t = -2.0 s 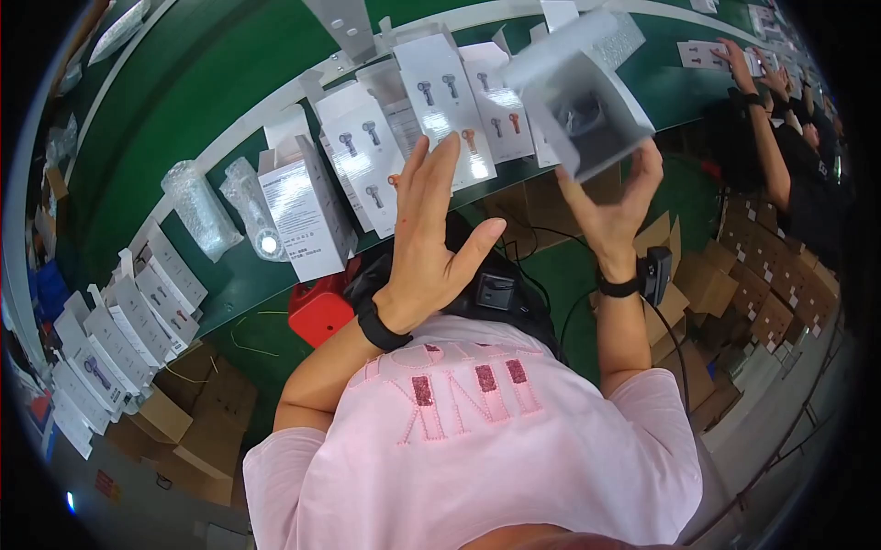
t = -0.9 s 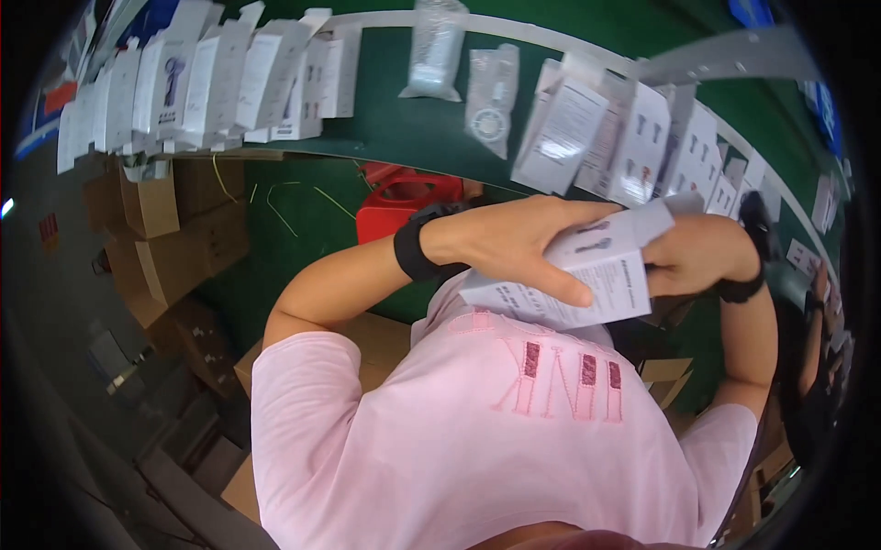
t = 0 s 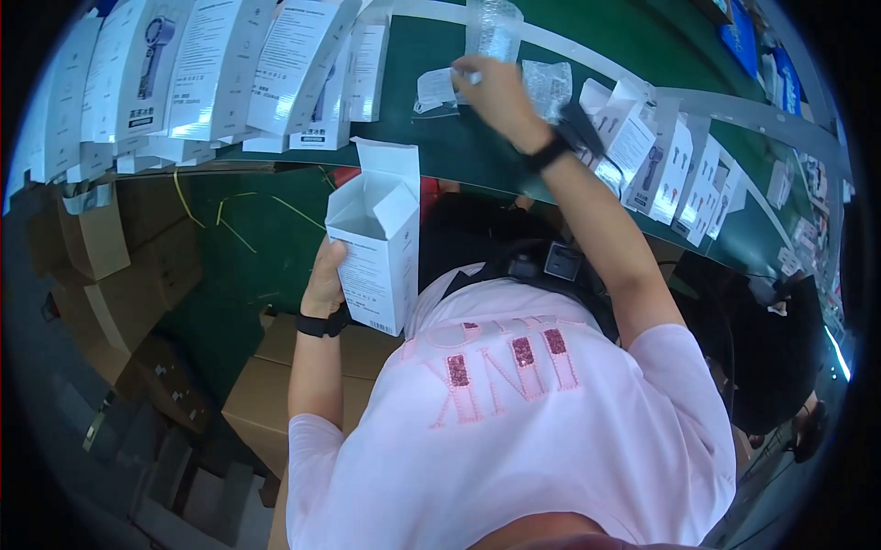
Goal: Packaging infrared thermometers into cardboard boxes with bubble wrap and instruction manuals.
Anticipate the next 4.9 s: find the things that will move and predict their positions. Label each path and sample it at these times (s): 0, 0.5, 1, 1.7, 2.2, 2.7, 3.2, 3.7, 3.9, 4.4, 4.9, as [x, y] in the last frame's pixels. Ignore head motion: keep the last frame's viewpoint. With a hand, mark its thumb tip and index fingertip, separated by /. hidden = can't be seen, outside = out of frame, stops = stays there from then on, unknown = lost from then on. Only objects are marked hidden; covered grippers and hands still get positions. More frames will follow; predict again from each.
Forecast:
white product box: [376, 247] [411, 205] [502, 175] [554, 200] [559, 236] [558, 227] [565, 222] [392, 232] [394, 220] [546, 230] [566, 248]
bubble-wrapped device: [546, 89] [568, 104] [690, 163] [710, 143] [647, 96] [650, 145] [580, 186] [393, 207] [396, 188] hidden hidden
small clear accessory bag: [439, 89] hidden hidden hidden [442, 92] [442, 92] [442, 92] [443, 93] [404, 75] [540, 143] [576, 195]
left hand: [340, 245]/[360, 213] [345, 204]/[398, 165] [377, 113]/[479, 92] [434, 186]/[517, 119] [560, 172]/[562, 160] [538, 169]/[549, 174] [550, 193]/[545, 164] [335, 229]/[370, 202] [338, 213]/[371, 187] [478, 158]/[546, 166] [531, 172]/[567, 178]
right hand: [456, 77]/[460, 63] [575, 100]/[586, 73] [690, 182]/[686, 62] [767, 144]/[706, 13] unknown

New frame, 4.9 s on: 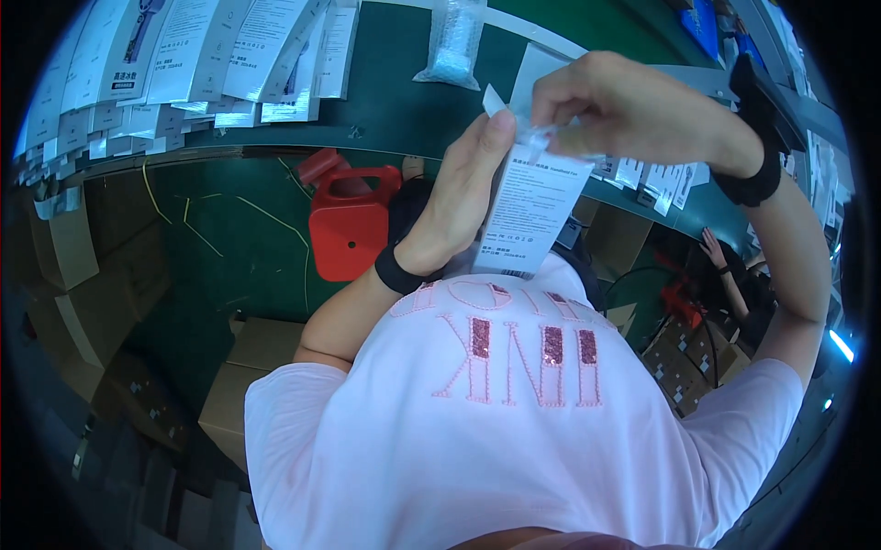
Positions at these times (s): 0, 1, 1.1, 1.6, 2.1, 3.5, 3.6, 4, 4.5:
white product box: [534, 199] [553, 205] [571, 211] [612, 239] [658, 263] [713, 212] [713, 212] hidden hidden
white product box: hidden hidden hidden hidden hidden [715, 123] [725, 150] [710, 170] [454, 134]
white product box: hidden hidden hidden [643, 135] [643, 135] [581, 120] [589, 123] [560, 123] [560, 123]
left hand: [494, 119]/[528, 133] [562, 154]/[558, 138] [585, 211]/[574, 131] [610, 241]/[639, 185] [675, 263]/[688, 208] [636, 169]/[618, 117] [645, 178]/[633, 121] [692, 245]/[701, 109] [430, 92]/[465, 103]
right hand: [550, 152]/[539, 131] [608, 198]/[601, 198] [629, 208]/[629, 212] [656, 198]/[641, 153] [706, 261]/[701, 237] [710, 149]/[723, 136] [719, 187]/[735, 163] [678, 203]/[678, 149] [537, 34]/[551, 28]

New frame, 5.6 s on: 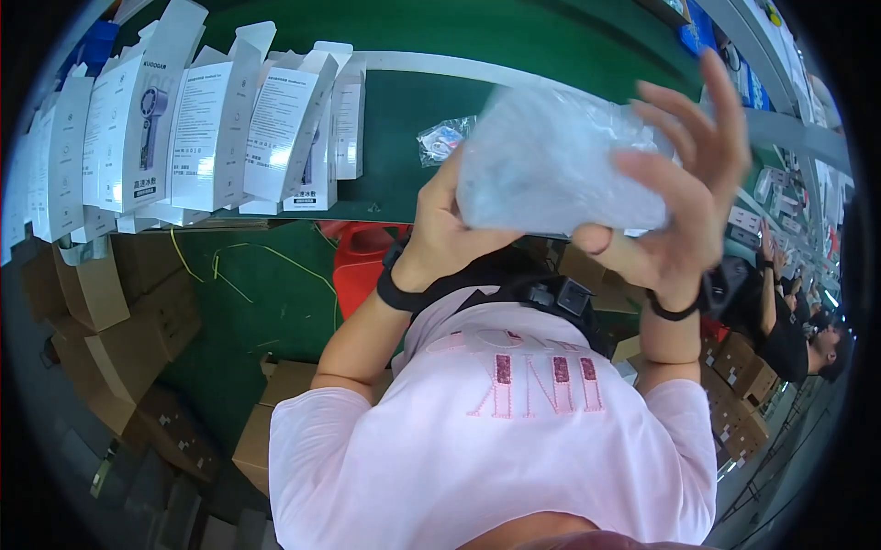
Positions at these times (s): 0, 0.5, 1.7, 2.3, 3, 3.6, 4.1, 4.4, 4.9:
white product box: hidden hidden [531, 254] [535, 253] [394, 246] [491, 263] [554, 281] [572, 295] [560, 295]
bubble-wrapped device: [557, 162] [538, 218] [639, 138] [567, 219] [375, 211] [510, 220] hidden hidden hidden
small clear accessory bag: [443, 140] [443, 140] [443, 140] [443, 140] [452, 120] [594, 277] [589, 193] [589, 233] hidden
left hand: [524, 232]/[501, 147] [498, 296]/[542, 234] [506, 175]/[524, 185] [510, 213]/[519, 178] [334, 234]/[343, 188] [445, 199]/[488, 172] [550, 211]/[566, 190] [590, 285]/[559, 187] [554, 285]/[562, 224]
right hand: [571, 232]/[627, 144] [570, 250]/[575, 223] [658, 112]/[652, 92] [589, 257]/[565, 216] [443, 109]/[450, 102] [618, 273]/[596, 239] [614, 176]/[630, 170] [613, 302]/[584, 300] [605, 292]/[589, 195]

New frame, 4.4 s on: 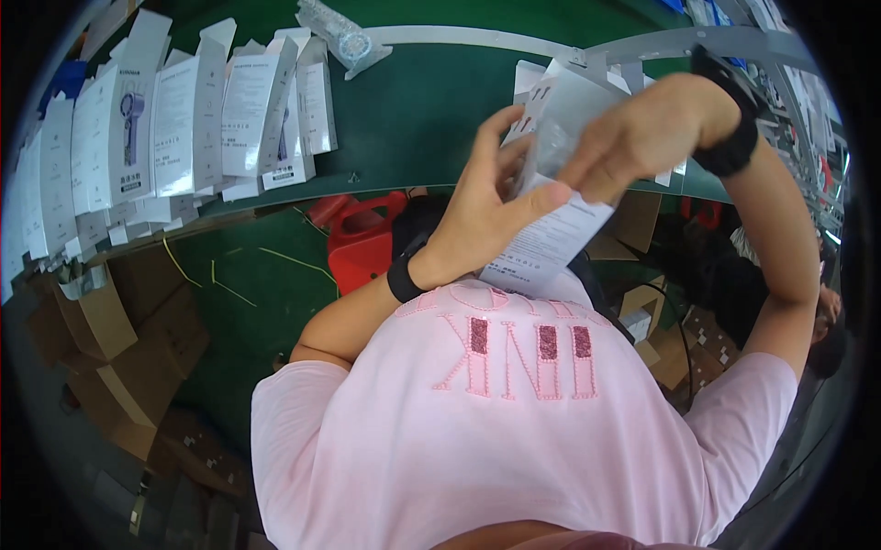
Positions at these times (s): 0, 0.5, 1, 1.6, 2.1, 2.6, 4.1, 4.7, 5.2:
white product box: [551, 213] [537, 212] [550, 209] [614, 206] [732, 171] [726, 174] hidden hidden hidden
white product box: hidden hidden hidden [686, 139] [686, 139] [686, 144] [447, 174] [407, 121] [407, 121]
bubble-wrapped device: [344, 37] [344, 37] [344, 37] [344, 37] [344, 37] [344, 37] [353, 32] [493, 25] [503, 90]
left hand: [564, 195]/[518, 114] [529, 204]/[527, 146] [555, 200]/[548, 132] [618, 207]/[622, 162] [660, 155]/[645, 132] [680, 186]/[675, 163] [444, 126]/[450, 130] [499, 124]/[431, 50] [486, 195]/[491, 116]
right hand: [592, 208]/[565, 217] [577, 193]/[544, 108] [585, 170]/[563, 144] [626, 223]/[647, 182] [738, 174]/[747, 185] [665, 120]/[683, 116] [335, 39]/[350, 18] [485, 63]/outside [545, 127]/[512, 93]

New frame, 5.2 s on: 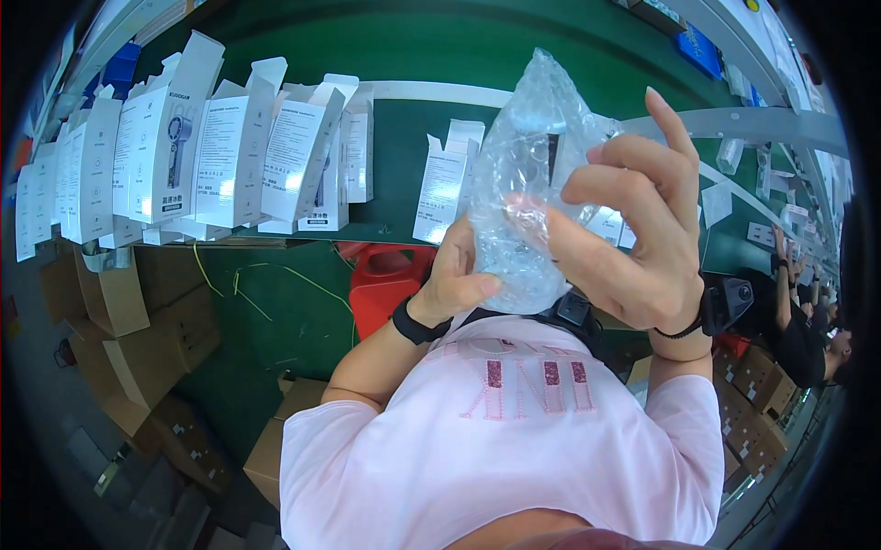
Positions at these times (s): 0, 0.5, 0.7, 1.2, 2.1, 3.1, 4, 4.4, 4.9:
white product box: [445, 188] [445, 188] [445, 188] [445, 188] [486, 276] [399, 297] [487, 269] [524, 235] [565, 266]
bubble-wrapped device: [530, 186] [494, 194] [465, 198] [558, 240] [492, 149] [374, 277] hidden hidden [572, 241]
small clear accessory bag: [460, 189] [460, 189] [460, 189] [460, 189] [460, 189] [484, 197] [513, 236] hidden hidden
left hand: [499, 287]/[518, 202] [399, 234]/[526, 240] [427, 223]/[532, 272] [517, 261]/[546, 244] [447, 187]/[478, 191] [347, 279]/[369, 263] [462, 190]/[502, 187] [527, 245]/[516, 157] [580, 314]/[548, 178]
right hand: [559, 238]/[531, 213] [508, 264]/[507, 217] [473, 301]/[477, 240] [594, 196]/[556, 158] [593, 56]/[565, 35] [478, 167]/[476, 151] [507, 250]/[496, 244] [526, 256]/[534, 228] [669, 285]/[696, 223]

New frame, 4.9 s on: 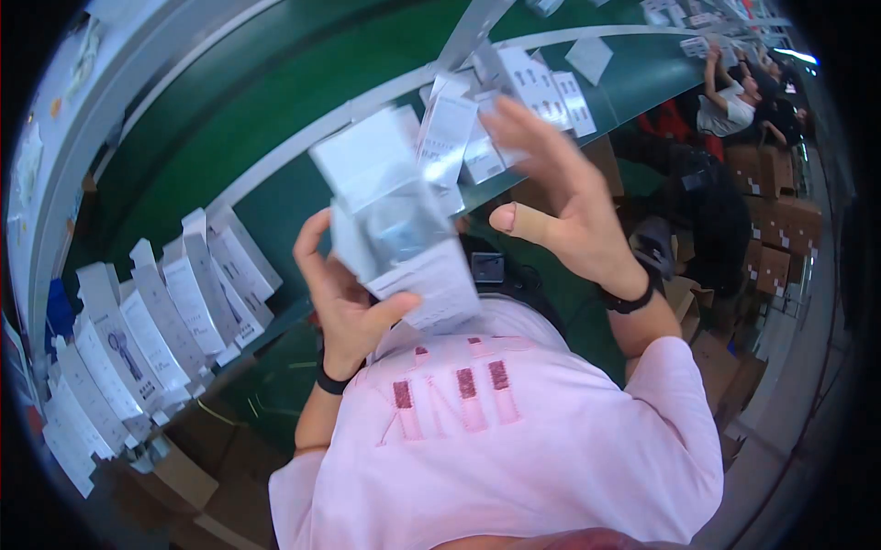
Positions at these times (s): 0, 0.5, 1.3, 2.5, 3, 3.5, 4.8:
white product box: [410, 254] [552, 249] [626, 191] [624, 79] [624, 79] [624, 79] hidden
white product box: hidden hidden hidden outside outside [649, 76] [336, 238]
bubble-wrapped device: hidden hidden hidden outside [527, 16] [671, 61] [492, 122]
left hand: [425, 301]/[324, 206] [564, 240]/[546, 180] [657, 175]/[639, 129] [605, 107]/[540, 76] outside [631, 132]/[594, 76] [318, 237]/[322, 232]
right hand: [497, 210]/[493, 117] [589, 194]/[568, 143] [673, 153]/[654, 140] [549, 13]/outside [518, 35]/[505, 22] [671, 60]/[681, 48] [491, 97]/[494, 31]

